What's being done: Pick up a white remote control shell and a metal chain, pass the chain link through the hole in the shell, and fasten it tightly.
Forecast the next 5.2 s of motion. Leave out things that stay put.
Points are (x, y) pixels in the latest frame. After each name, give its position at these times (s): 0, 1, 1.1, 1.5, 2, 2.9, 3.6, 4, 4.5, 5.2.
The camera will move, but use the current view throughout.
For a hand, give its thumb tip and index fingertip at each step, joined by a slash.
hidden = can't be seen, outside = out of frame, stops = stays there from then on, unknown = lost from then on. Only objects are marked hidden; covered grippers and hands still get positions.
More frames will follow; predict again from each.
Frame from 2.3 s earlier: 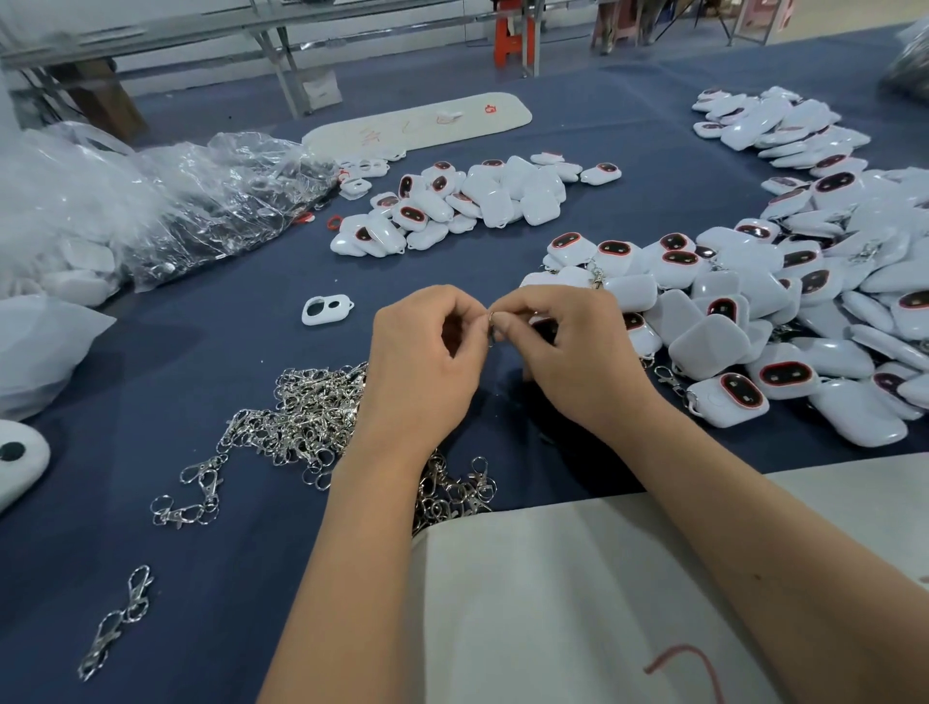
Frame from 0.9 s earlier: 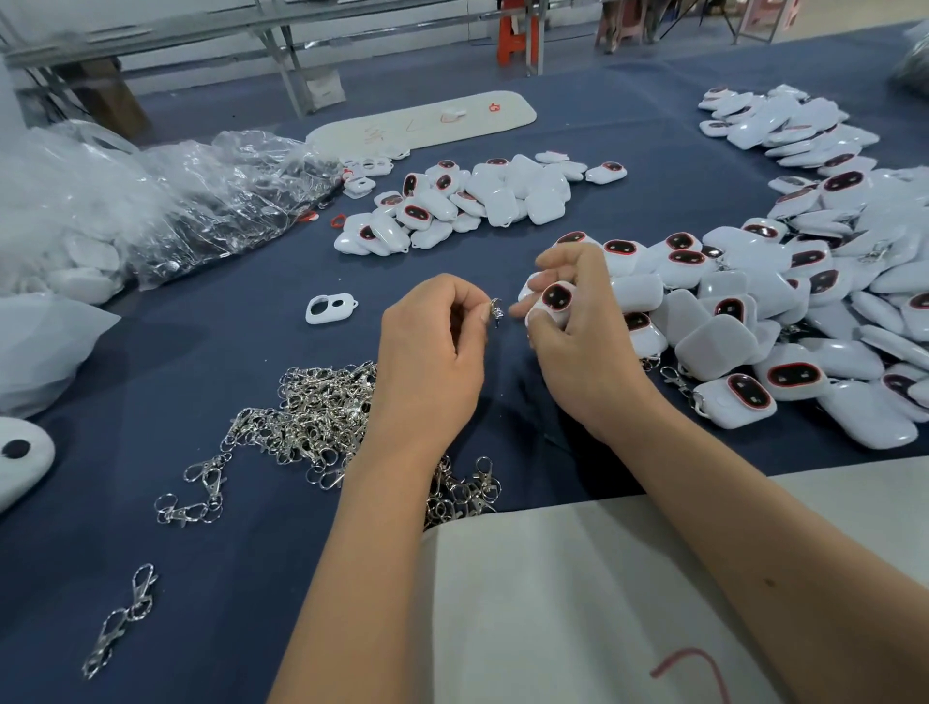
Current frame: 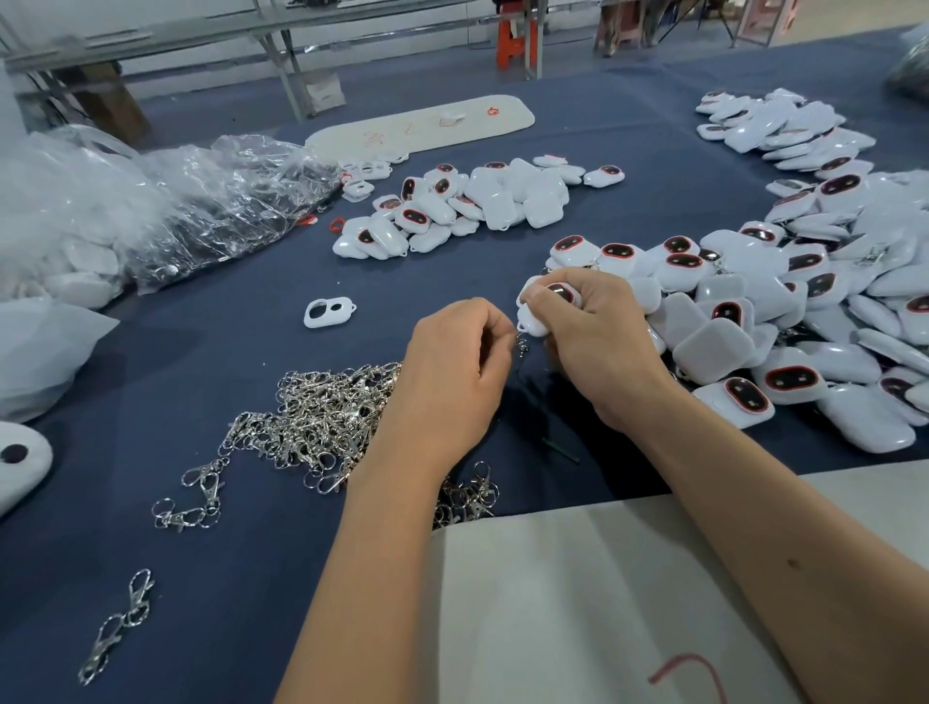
white remote shell with red-black face: (546, 306) (572, 313) (573, 316) (545, 324) (541, 327) (543, 328) (544, 325) (552, 316) (545, 321) (543, 304)
metal chain with clasp: (521, 345) (504, 385) (505, 386) (476, 320) (482, 341) (495, 335) (496, 334) (503, 321) (500, 321) (521, 349)
left hand: (498, 339)/(506, 348) (514, 394)/(518, 369) (526, 399)/(527, 378) (471, 327)/(467, 327) (473, 327)/(470, 325) (480, 337)/(488, 340) (472, 323)/(486, 333) (477, 305)/(493, 315) (479, 309)/(491, 318) (505, 353)/(514, 358)
right hand: (531, 289)/(529, 312) (565, 291)/(552, 300) (569, 302)/(551, 289) (500, 312)/(492, 326) (495, 324)/(489, 330) (507, 329)/(502, 333) (515, 318)/(510, 326) (521, 311)/(513, 320) (511, 307)/(509, 312) (533, 283)/(532, 281)

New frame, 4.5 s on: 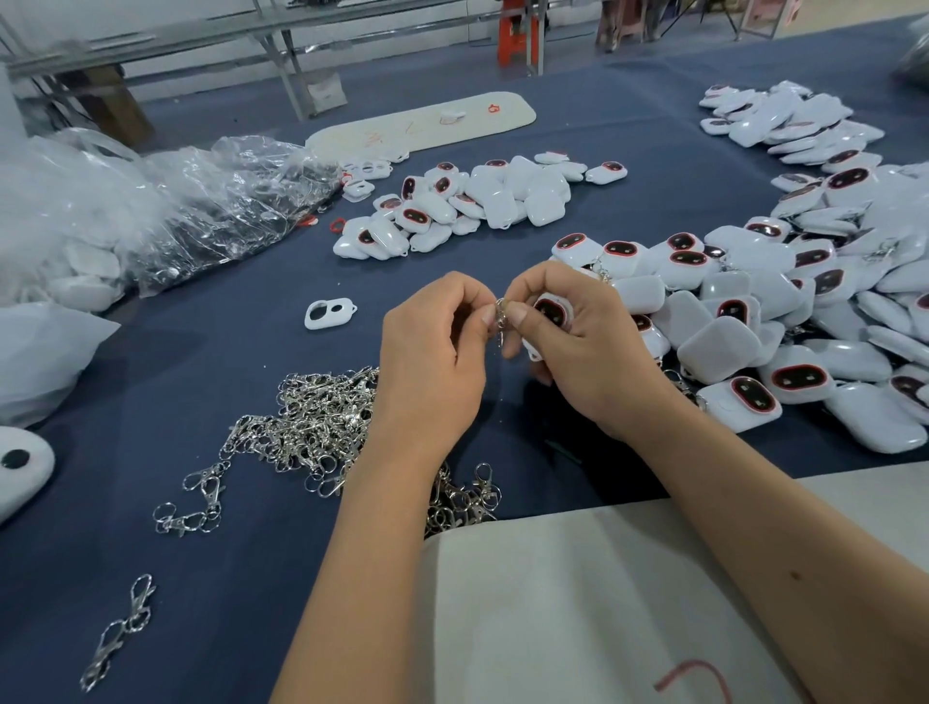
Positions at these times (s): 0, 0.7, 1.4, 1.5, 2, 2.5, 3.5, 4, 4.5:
white remote shell with red-black face: (547, 321) (545, 303) (550, 307) (550, 307) (547, 309) (545, 299) (508, 311) (522, 280) (521, 299)
metal chain with clasp: (501, 321) (524, 349) (521, 347) (521, 348) (518, 351) (525, 325) (482, 364) (483, 300) (487, 330)
left hand: (479, 309)/(492, 318) (506, 354)/(515, 359) (503, 356)/(513, 361) (505, 357)/(514, 361) (505, 360)/(513, 363) (511, 332)/(518, 316) (475, 350)/(478, 350) (486, 299)/(482, 290) (480, 331)/(493, 327)
right hand: (513, 307)/(511, 312) (534, 282)/(534, 280) (537, 290)/(547, 297) (538, 289)/(548, 296) (535, 290)/(545, 296) (552, 284)/(571, 294) (494, 315)/(493, 306) (521, 284)/(506, 262) (509, 296)/(506, 288)

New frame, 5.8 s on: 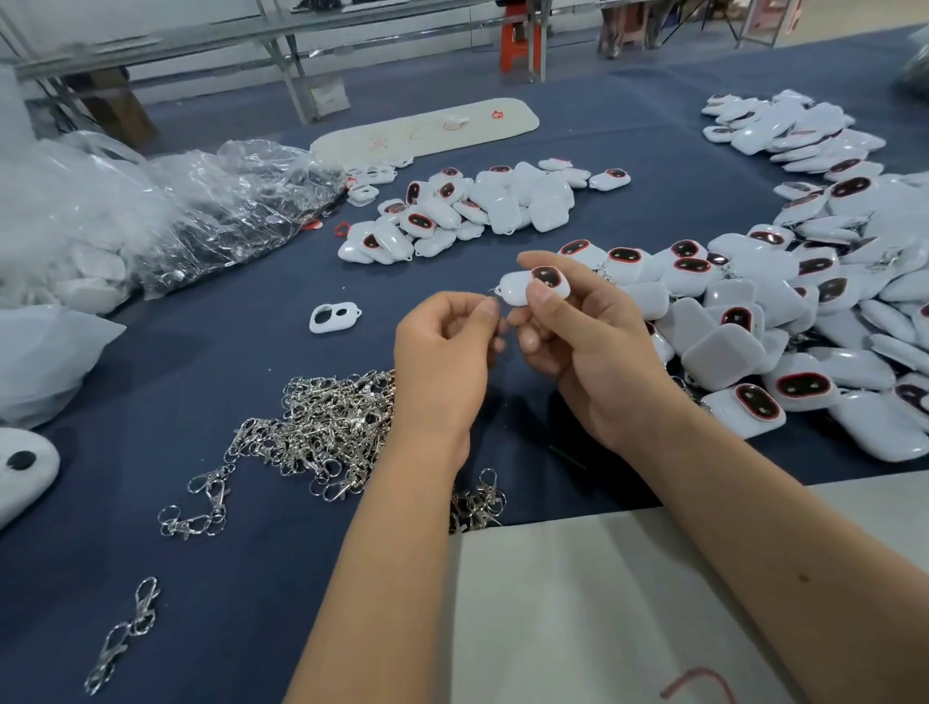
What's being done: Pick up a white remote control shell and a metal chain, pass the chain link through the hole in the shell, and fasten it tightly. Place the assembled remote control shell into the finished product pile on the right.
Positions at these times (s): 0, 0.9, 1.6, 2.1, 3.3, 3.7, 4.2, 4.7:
white remote shell with red-black face: (531, 286) (580, 336) (580, 336) (580, 336) hidden hidden hidden hidden
metal chain with clasp: (498, 308) (551, 327) (551, 327) (551, 327) hidden hidden hidden hidden
white remote shell with red-black face: (434, 242) (434, 242) hidden hidden (541, 377) (542, 374) (548, 363) (555, 326)
metal chain with clasp: hidden hidden (411, 381) (429, 357) (501, 336) (488, 336) (463, 323) (490, 323)
left hand: (485, 308)/(495, 317) (477, 330)/(474, 331) (401, 367)/(418, 362) (435, 319)/(425, 323) (495, 341)/(494, 328) (478, 323)/(484, 325) (456, 309)/(458, 306) (482, 325)/(484, 323)
right hand: (531, 288)/(519, 264) (595, 268)/(667, 225) (413, 287)/(389, 254) (470, 333)/(469, 314) (498, 307)/(512, 357) (501, 309)/(512, 350) (491, 324)/(483, 324) (506, 317)/(496, 324)

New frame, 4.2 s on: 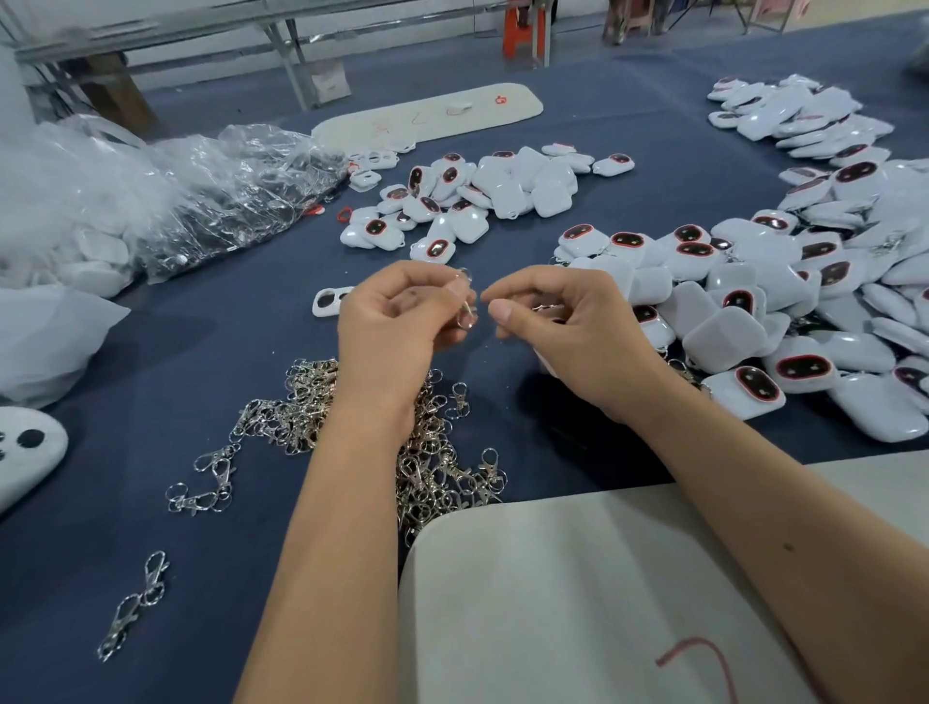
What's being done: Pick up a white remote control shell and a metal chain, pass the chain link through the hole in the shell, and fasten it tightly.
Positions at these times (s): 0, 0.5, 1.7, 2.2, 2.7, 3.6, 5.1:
white remote shell with red-black face: (550, 345) (557, 308) (560, 314) (562, 309) (556, 342) (554, 339) (569, 310)
metal chain with clasp: (466, 305) (493, 305) (496, 304) (500, 303) (502, 298) (507, 287) (509, 305)
left hand: (459, 291)/(461, 287) (484, 308)/(486, 305) (490, 313)/(493, 312) (485, 310)/(498, 311) (487, 282)/(497, 290) (490, 282)/(501, 287) (492, 286)/(502, 296)
right hand: (494, 307)/(486, 306) (508, 299)/(498, 307) (511, 303)/(500, 305) (508, 305)/(500, 308) (518, 287)/(514, 286) (521, 283)/(514, 284) (516, 291)/(508, 300)

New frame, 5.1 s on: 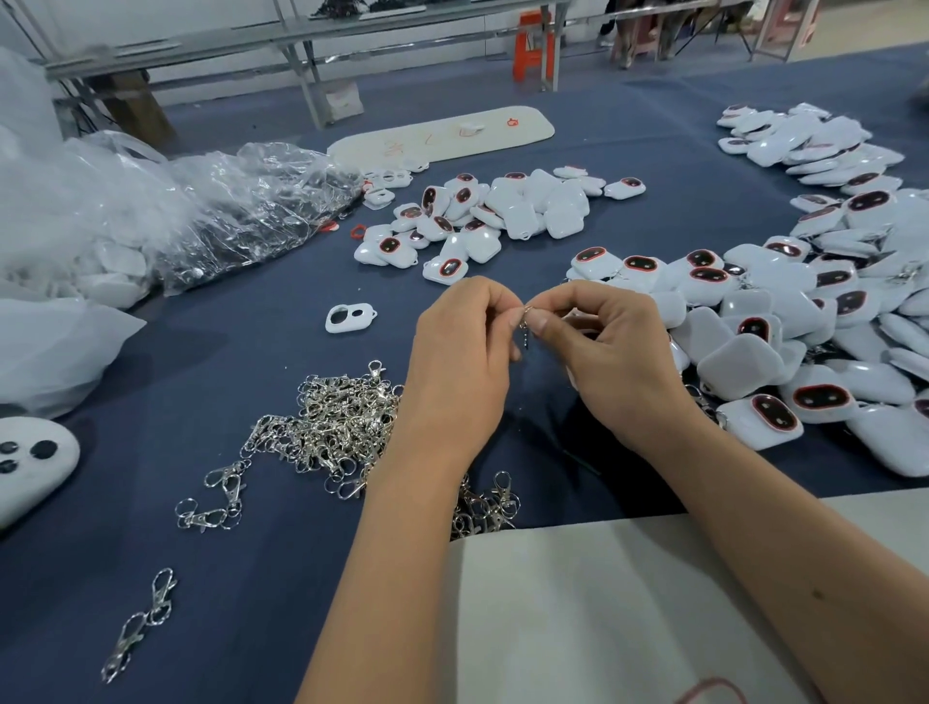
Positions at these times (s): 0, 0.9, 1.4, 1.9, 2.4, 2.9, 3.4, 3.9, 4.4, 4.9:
white remote shell with red-black face: (584, 334) (563, 357) (570, 338) (558, 309) (561, 313) (558, 318) (551, 309) (540, 309) (529, 312) (531, 303)
metal chain with clasp: (524, 327) (519, 327) (517, 329) (526, 336) (530, 348) (526, 357) (523, 328) (500, 330) (494, 327) (490, 324)
left hand: (507, 308)/(517, 318) (510, 335)/(515, 340) (504, 326)/(510, 333) (510, 327)/(517, 338) (509, 338)/(521, 350) (502, 335)/(511, 346) (514, 321)/(522, 314) (484, 323)/(502, 320) (486, 325)/(493, 315) (488, 314)/(481, 301)
right hand: (530, 313)/(523, 322) (527, 330)/(513, 332) (532, 325)/(521, 326) (554, 305)/(554, 266) (553, 300)/(540, 286) (551, 309)/(535, 304) (550, 299)/(537, 300) (534, 304)/(525, 297) (524, 313)/(516, 298) (530, 306)/(514, 290)

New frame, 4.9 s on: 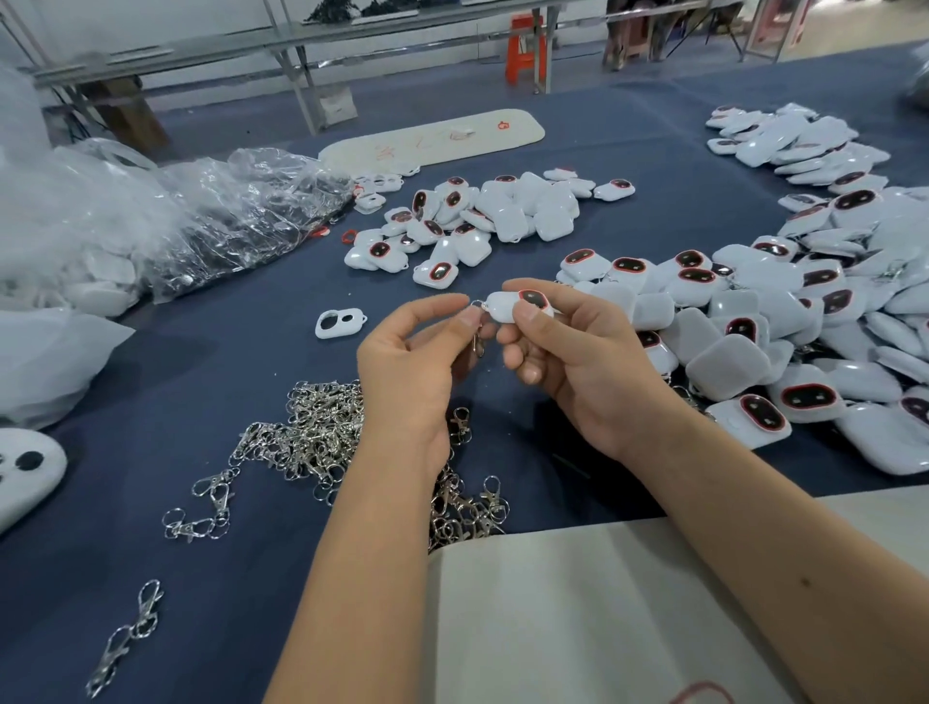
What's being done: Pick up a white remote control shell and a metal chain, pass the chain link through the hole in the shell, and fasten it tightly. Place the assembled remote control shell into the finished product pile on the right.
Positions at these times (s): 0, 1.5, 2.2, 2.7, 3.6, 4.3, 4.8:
white remote shell with red-black face: (518, 306) (531, 308) (534, 303) (526, 307) (601, 305) stops
metal chain with clasp: (478, 328) (491, 320) (497, 329) (488, 318) hidden (613, 291) (613, 291)
white remote shell with red-black face: (436, 273) (436, 273) (436, 273) (436, 273) (436, 273) (428, 300) (505, 384)
metal chain with clasp: hidden hidden hidden hidden (464, 412) (422, 360) (439, 333)
left hand: (476, 318)/(468, 305) (484, 327)/(486, 324) (490, 333)/(497, 323) (474, 313)/(485, 318) (486, 424)/(473, 404) (411, 346)/(403, 343) (423, 331)/(420, 322)
right hand: (517, 310)/(501, 294) (529, 302)/(515, 292) (529, 301)/(524, 285) (524, 302)/(513, 290) (569, 299)/(601, 249) (414, 321)/(429, 283) (510, 350)/(485, 366)

